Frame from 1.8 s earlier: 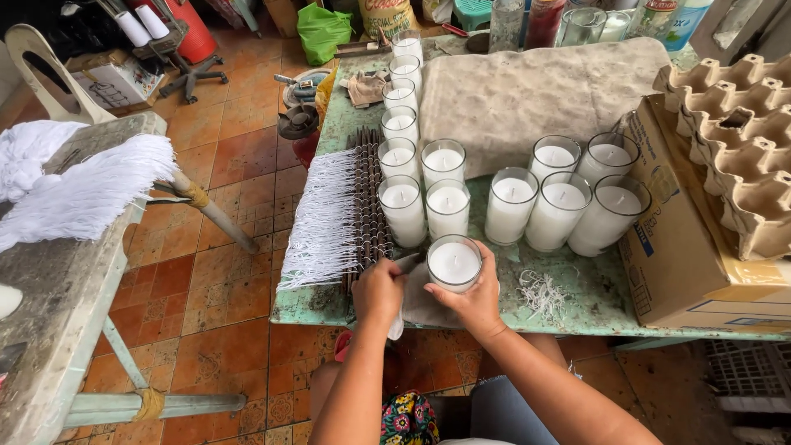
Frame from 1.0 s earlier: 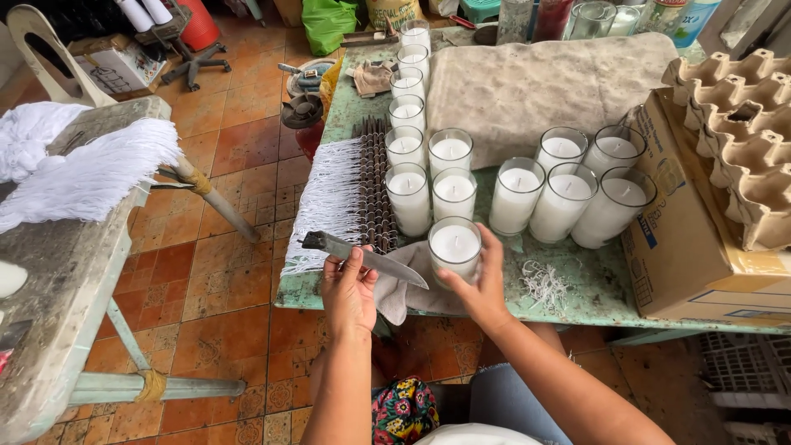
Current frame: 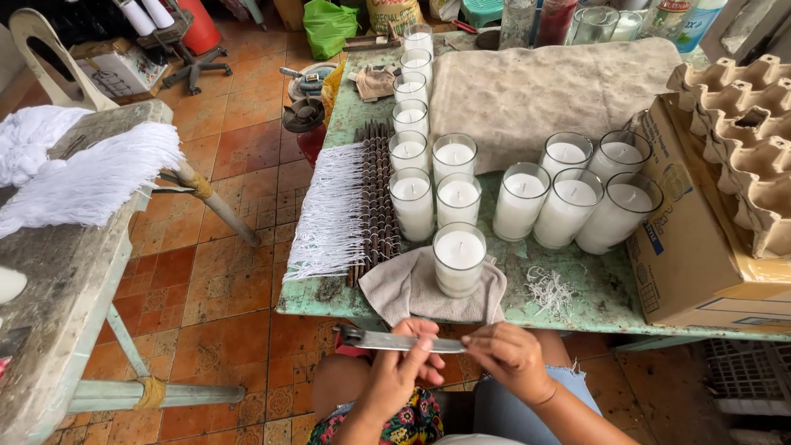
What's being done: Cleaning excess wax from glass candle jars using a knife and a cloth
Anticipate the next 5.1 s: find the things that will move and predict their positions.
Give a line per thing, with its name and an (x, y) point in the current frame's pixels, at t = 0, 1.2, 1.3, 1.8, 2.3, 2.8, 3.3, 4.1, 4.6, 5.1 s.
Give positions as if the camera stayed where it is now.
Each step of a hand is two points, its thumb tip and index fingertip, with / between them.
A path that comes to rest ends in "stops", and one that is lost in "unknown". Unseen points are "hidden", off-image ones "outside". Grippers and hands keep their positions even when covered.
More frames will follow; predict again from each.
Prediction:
metal knife with dark handle: (405, 342) (367, 244) (365, 255) (416, 314) (449, 314) (445, 308) (442, 307) (437, 290) (425, 286) (437, 252)
white candle in glass jar: (459, 260) (456, 260) (456, 261) (460, 271) (464, 275) (464, 274) (463, 274) (465, 276) (475, 264) (454, 273)
left hand: (427, 340)/(436, 334) (388, 233)/(395, 231) (380, 241)/(390, 240) (445, 290)/(431, 296) (465, 293)/(474, 280) (462, 291)/(474, 278) (464, 290)/(477, 281) (462, 280)/(474, 279) (457, 282)/(466, 266) (467, 257)/(464, 253)
right hand: (464, 350)/(468, 346) (443, 294)/(448, 228) (439, 293)/(452, 230) (434, 291)/(486, 244) (443, 291)/(493, 253) (462, 291)/(491, 252) (457, 284)/(492, 255) (442, 291)/(487, 254) (449, 280)/(501, 239) (435, 300)/(450, 231)

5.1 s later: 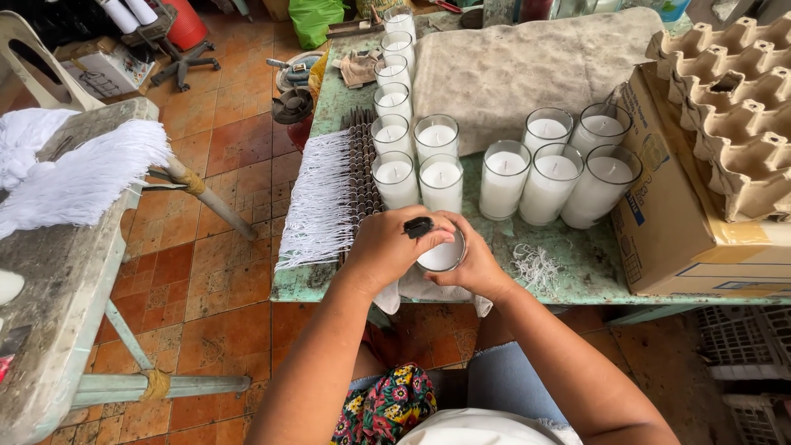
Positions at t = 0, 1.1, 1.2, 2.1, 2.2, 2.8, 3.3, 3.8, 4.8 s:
metal knife with dark handle: (419, 229) (336, 242) (335, 241) (363, 215) (362, 209) (332, 280) (344, 276) (341, 276) (326, 288)
white candle in glass jar: (441, 251) (509, 230) (500, 236) (441, 234) (440, 234) (443, 236) (441, 236) (440, 235) (420, 254)
left hand: (448, 232)/(446, 229) (367, 223)/(375, 210) (367, 223)/(372, 208) (405, 206)/(409, 196) (398, 200)/(401, 193) (349, 265)/(355, 259) (362, 260)/(368, 256) (355, 261)/(363, 257) (349, 272)/(355, 267)
right hand: (424, 278)/(436, 209) (563, 227)/(526, 230) (551, 223)/(524, 228) (423, 260)/(451, 205) (423, 260)/(466, 211) (427, 264)/(466, 225) (432, 268)/(468, 238) (455, 262)/(469, 269) (425, 289)/(407, 228)

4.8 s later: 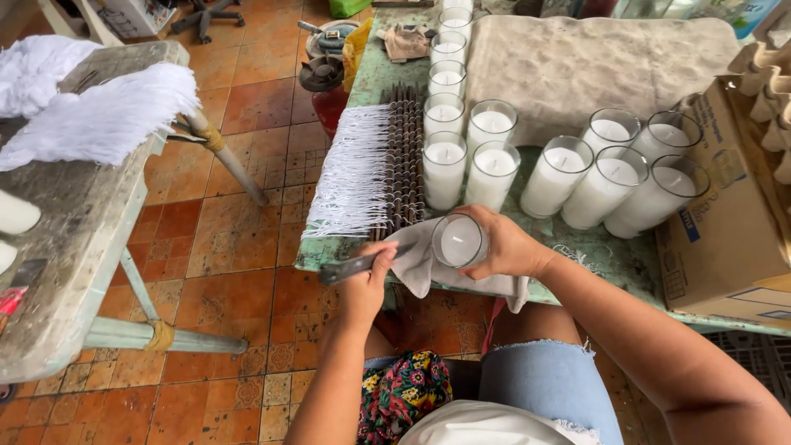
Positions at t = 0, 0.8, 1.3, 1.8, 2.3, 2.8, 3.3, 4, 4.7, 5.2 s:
metal knife with dark handle: (365, 262) (394, 243) (400, 226) (401, 224) (394, 230) (384, 239) (386, 250) (391, 268) (393, 289) (399, 289)
white candle in glass jar: (460, 241) (443, 252) (443, 254) (443, 254) (445, 256) (443, 263) (443, 264) (453, 273) (474, 281) (479, 285)
left hand: (391, 249)/(396, 244) (427, 235)/(425, 241) (425, 233)/(424, 234) (424, 235)/(423, 237) (423, 235)/(420, 235) (416, 243)/(414, 251) (416, 245)/(412, 253) (421, 261)/(422, 273) (421, 277)/(427, 283) (427, 279)/(433, 286)
right hand: (463, 276)/(452, 213) (452, 288)/(431, 226) (451, 289)/(434, 226) (452, 290)/(435, 227) (452, 291)/(438, 228) (448, 299)/(435, 236) (448, 298)/(436, 238) (450, 301)/(452, 245) (447, 304)/(472, 257) (452, 307)/(479, 261)

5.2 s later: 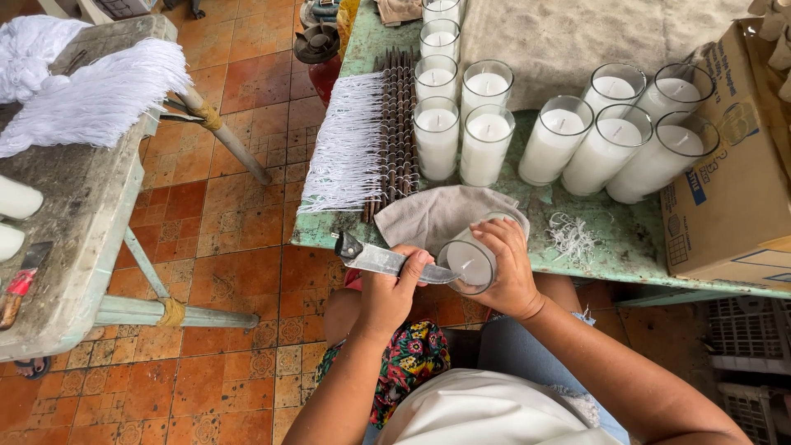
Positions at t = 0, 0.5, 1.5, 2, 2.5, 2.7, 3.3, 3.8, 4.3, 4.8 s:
metal knife with dark handle: (393, 263) (400, 263) (411, 269) (383, 241) (363, 251) (367, 248) (427, 249) (353, 240) (348, 242) (344, 240)
white candle in glass jar: (475, 257) (477, 260) (483, 256) (557, 223) (486, 195) (477, 194) stops
left hand: (421, 253)/(428, 260) (428, 252)/(433, 262) (422, 252)/(435, 265) (381, 220)/(398, 231) (367, 232)/(384, 237) (371, 231)/(386, 235) (461, 242)/(466, 252) (375, 229)/(392, 234) (360, 229)/(375, 232) (342, 225)/(369, 227)
right hand: (448, 280)/(474, 232) (451, 282)/(476, 235) (451, 281)/(491, 237) (606, 206)/(556, 210) (454, 214)/(507, 168) (445, 211)/(499, 170) (498, 275)/(505, 277) (497, 225)/(511, 183) (468, 215)/(497, 160) (458, 217)/(488, 155)

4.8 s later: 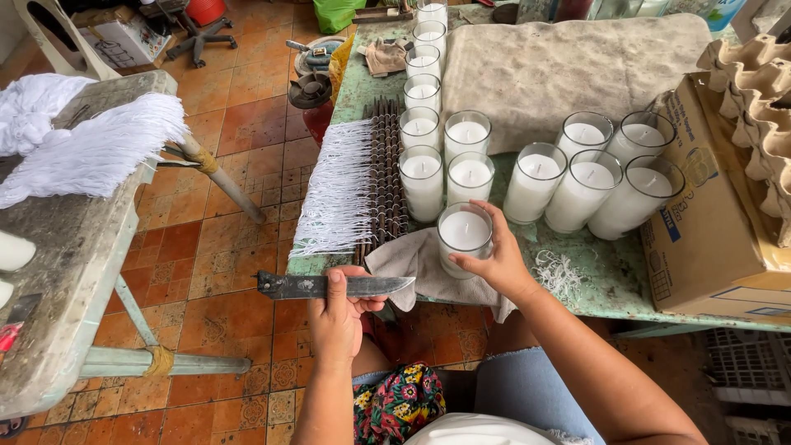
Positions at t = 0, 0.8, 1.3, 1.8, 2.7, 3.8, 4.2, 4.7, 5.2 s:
metal knife with dark handle: (335, 287) (375, 278) (383, 253) (361, 268) (327, 338) (342, 322) (351, 319) (342, 325) (354, 325)
white candle in glass jar: (465, 239) (419, 267) (419, 269) (421, 273) (417, 290) (418, 291) (417, 294) stops
left hand: (332, 272)/(359, 272) (407, 257)/(405, 258) (404, 254)/(396, 257) (390, 256)/(390, 263) (364, 312)/(368, 310) (373, 303)/(374, 304) (372, 304)/(375, 312) (354, 309)/(366, 319) (360, 308)/(375, 320)
right hand: (447, 259)/(473, 198) (407, 299)/(414, 238) (406, 299)/(413, 239) (405, 303)/(412, 247) (400, 321)/(391, 273) (401, 321)/(393, 274) (398, 322)/(389, 280) (395, 324)/(385, 288) (393, 327)/(385, 290)

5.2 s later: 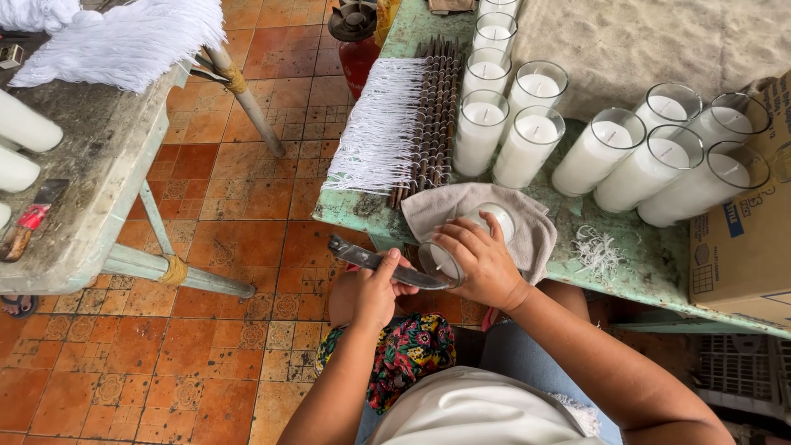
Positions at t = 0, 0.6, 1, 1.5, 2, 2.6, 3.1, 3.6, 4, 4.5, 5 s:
metal knife with dark handle: (386, 266) (370, 275) (383, 264) (384, 265) (379, 281) (428, 282) (433, 274) (401, 271) (395, 279) (397, 264) (428, 258)
white candle in glass jar: (463, 246) (467, 245) (466, 245) (467, 247) (497, 246) (497, 250) (496, 253) (502, 246) (526, 204) stops
left hand: (395, 250)/(408, 265) (390, 258)/(400, 268) (400, 250)/(410, 261) (400, 252)/(412, 266) (408, 271)/(410, 272) (461, 276)/(461, 279) (457, 265)/(461, 274) (406, 258)/(420, 269) (420, 269)/(422, 273) (414, 254)/(424, 260) (454, 251)/(460, 257)
right hand: (430, 272)/(431, 234) (432, 267)/(439, 229) (433, 267)/(437, 230) (438, 271)/(442, 233) (464, 270)/(500, 228) (467, 283)/(500, 241) (464, 288)/(496, 245) (465, 271)/(512, 236) (494, 207)/(555, 173) (490, 208)/(552, 168) (482, 283)/(487, 271)

